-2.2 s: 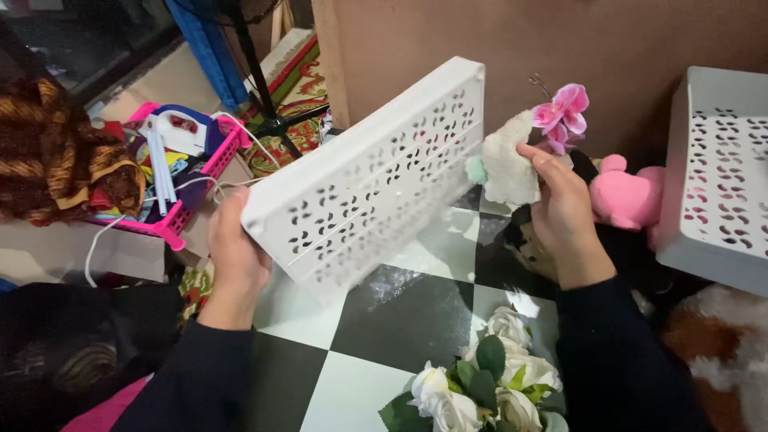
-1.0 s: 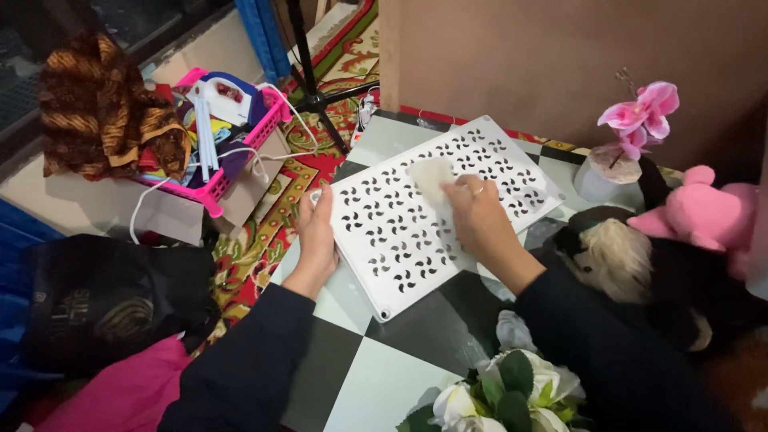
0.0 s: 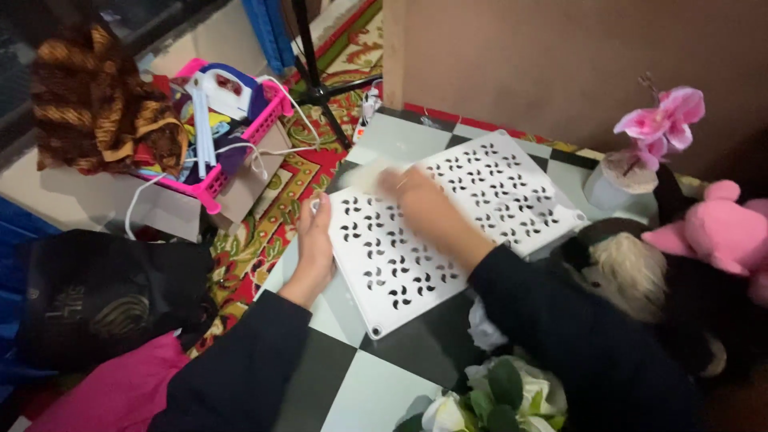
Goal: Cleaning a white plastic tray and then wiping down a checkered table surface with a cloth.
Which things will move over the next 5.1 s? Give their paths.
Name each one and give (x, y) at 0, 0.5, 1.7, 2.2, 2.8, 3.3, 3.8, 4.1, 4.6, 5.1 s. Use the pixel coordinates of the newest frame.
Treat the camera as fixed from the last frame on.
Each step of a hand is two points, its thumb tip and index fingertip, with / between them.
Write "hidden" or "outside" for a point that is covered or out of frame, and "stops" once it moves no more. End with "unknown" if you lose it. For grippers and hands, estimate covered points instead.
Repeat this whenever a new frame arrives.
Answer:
white perforated plastic tray: (446, 230) (436, 237) (432, 228) (434, 232) (439, 228) (439, 234) (440, 226) (433, 227) (394, 127) (454, 183)
light green cleaning cloth: (370, 179) (414, 212) (493, 189) (508, 176) (449, 178) (451, 137) (342, 253) (437, 255) (599, 134) (530, 217)
left hand: (321, 198)/(331, 198) (313, 198)/(319, 201) (317, 199)/(323, 200) (324, 198)/(331, 199) (321, 197)/(330, 201) (318, 197)/(329, 201) (315, 199)/(323, 201) (327, 203)/(327, 200) (344, 248)/(317, 232) (430, 292)/(436, 305)
right hand: (390, 191)/(381, 182) (444, 254)/(417, 242) (482, 218)/(479, 211) (511, 191)/(506, 181) (443, 188)/(424, 183) (483, 110)/(496, 90) (368, 269)/(344, 242) (459, 255)/(441, 236) (603, 156)/(595, 145) (521, 184)/(514, 172)

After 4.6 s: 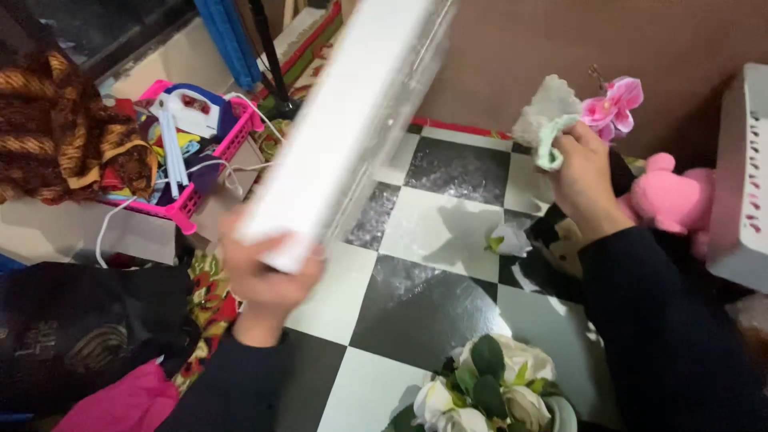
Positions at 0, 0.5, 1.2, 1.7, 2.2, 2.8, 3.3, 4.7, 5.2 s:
white perforated plastic tray: (350, 126) (416, 176) (392, 144) (390, 149) (304, 128) (289, 137) (313, 145) (258, 148) (260, 151)
light green cleaning cloth: (546, 120) (491, 202) (487, 195) (440, 110) (490, 107) (494, 172) (489, 147) (453, 179) (483, 188)
left hand: (313, 247)/(284, 233) (403, 282)/(410, 294) (275, 208)/(303, 188) (266, 209)/(297, 187) (209, 204)/(238, 178) (198, 208)/(224, 183) (219, 201)/(242, 181) (171, 207)/(193, 182) (173, 204)/(197, 178)
right hand: (552, 139)/(544, 130) (479, 172)/(473, 161) (473, 181)/(480, 169) (453, 144)/(437, 98) (501, 116)/(506, 97) (500, 179)/(505, 169) (511, 116)/(515, 115) (438, 199)/(440, 174) (457, 201)/(479, 172)

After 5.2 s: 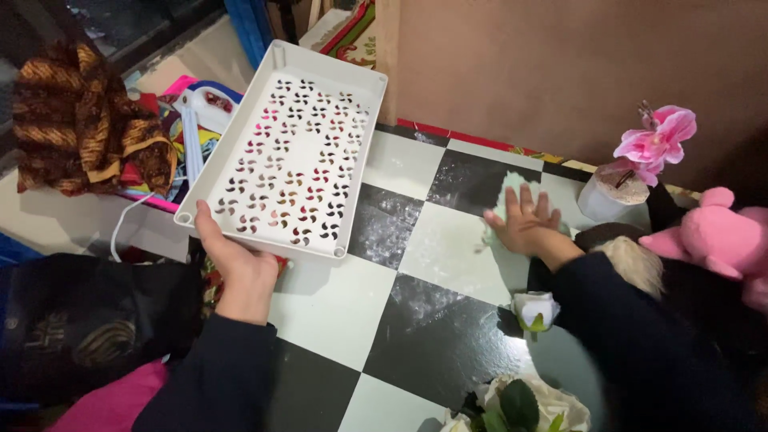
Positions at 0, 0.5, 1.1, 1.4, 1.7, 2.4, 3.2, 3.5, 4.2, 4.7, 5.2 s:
white perforated plastic tray: (289, 154) (284, 155) (295, 155) (297, 158) (288, 163) (269, 166) (274, 169) (258, 170) (259, 201) (222, 228) (248, 231)
light green cleaning cloth: (514, 204) (411, 267) (388, 232) (390, 277) (390, 242) (332, 299) (448, 329) (495, 272) (494, 213) (460, 203) (458, 151)
left hand: (198, 204)/(223, 178) (195, 205)/(218, 185) (206, 204)/(237, 182) (212, 204)/(236, 188) (201, 203)/(230, 182) (184, 203)/(211, 184) (187, 202)/(215, 182) (171, 205)/(199, 181) (165, 245)/(196, 220) (126, 290)/(150, 261) (128, 290)/(159, 265)
right hand: (485, 216)/(510, 188) (399, 293)/(382, 256) (369, 247)/(365, 214) (380, 300)/(363, 260) (372, 271)/(361, 230) (323, 326)/(302, 288) (455, 378)/(410, 331) (477, 299)/(463, 253) (464, 232)/(474, 201) (433, 211)/(432, 183) (438, 157)/(449, 138)

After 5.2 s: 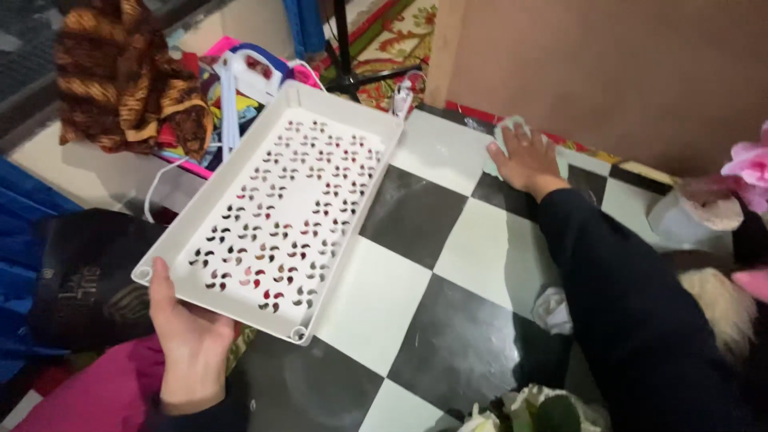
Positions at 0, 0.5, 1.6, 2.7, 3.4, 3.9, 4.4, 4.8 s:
white perforated plastic tray: (282, 210) (270, 204) (261, 192) (267, 206) (262, 202) (282, 192) (330, 165) (419, 180)
light green cleaning cloth: (514, 142) (479, 136) (479, 162) (395, 296) (477, 257) stops
white rose bouquet in pot: (534, 413) (534, 413) (534, 413) (534, 413) (534, 413) outside (620, 391) outside
left hand: (157, 262)/(190, 236) (151, 263)/(182, 235) (144, 262)/(175, 228) (146, 268)/(188, 229) (143, 267)/(184, 223) (156, 252)/(203, 211) (200, 208)/(254, 171) (304, 179)/(343, 166)
right hand: (490, 146)/(504, 125) (462, 139)/(472, 117) (452, 166)/(452, 140) (381, 329)/(356, 287) outside outside outside/(670, 405) outside

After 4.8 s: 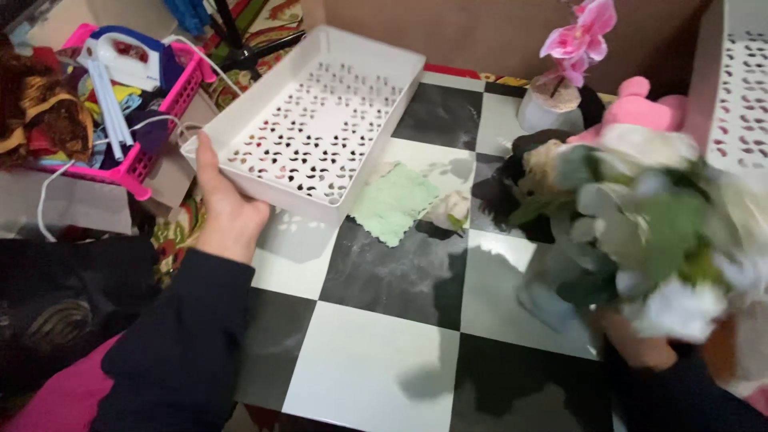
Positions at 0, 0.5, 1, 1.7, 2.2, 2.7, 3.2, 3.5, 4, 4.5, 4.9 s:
white perforated plastic tray: (314, 124) (333, 128) (362, 138) stops
white rose bouquet in pot: (636, 234) (626, 230) (588, 218) (570, 219) (725, 234) (674, 237) (667, 224) (654, 221) (654, 227) (654, 227) (643, 226)
white rose head: (450, 211) (450, 211) (450, 211) (536, 172) hidden outside outside outside outside outside outside
left hand: (197, 135)/(239, 123) (266, 162)/(277, 152) (425, 203)/(412, 158) (447, 175)/(432, 141) (674, 310)/(725, 225) (640, 306)/(702, 209) (616, 250)/(633, 219) (607, 239)/(613, 211) (592, 235)/(598, 246) (615, 240)/(617, 225) (624, 242)/(621, 226)
right hand: (625, 300)/(642, 259) (614, 298)/(622, 269) (541, 285)/(543, 261) (518, 294)/(559, 245) (710, 339)/(762, 303) (711, 294)/(763, 261) (644, 297)/(708, 267) (652, 294)/(717, 264) (675, 296)/(760, 276) (651, 301)/(709, 280) (621, 277)/(684, 244)

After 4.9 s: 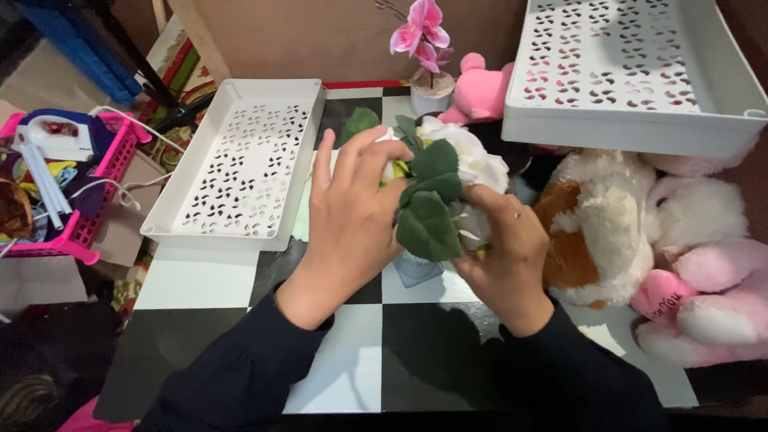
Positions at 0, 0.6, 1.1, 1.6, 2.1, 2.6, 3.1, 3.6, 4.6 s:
white rose bouquet in pot: (426, 186) (429, 190) (426, 189) (426, 187) (427, 205) (416, 216) (416, 198) (411, 201) (427, 189)
white rose head: (478, 230) (498, 209) (477, 233) (510, 215) (601, 177) (508, 189) (521, 176) (552, 205) (530, 195)
white rose head: hidden hidden (445, 219) (464, 214) (536, 156) (450, 165) (467, 170) (491, 154) (477, 167)
left hand: (418, 203)/(408, 191) (419, 253)/(419, 183) (409, 239)/(405, 200) (407, 223)/(403, 191) (390, 252)/(428, 235) (416, 283)/(425, 238) (406, 230)/(410, 200) (390, 200)/(400, 203) (438, 220)/(430, 213)
right hand: (447, 234)/(471, 194) (469, 214)/(480, 200) (446, 242)/(453, 201) (480, 219)/(479, 202) (567, 178)/(571, 163) (464, 194)/(477, 179) (483, 174)/(489, 174) (496, 178)/(513, 173) (491, 182)/(506, 186)

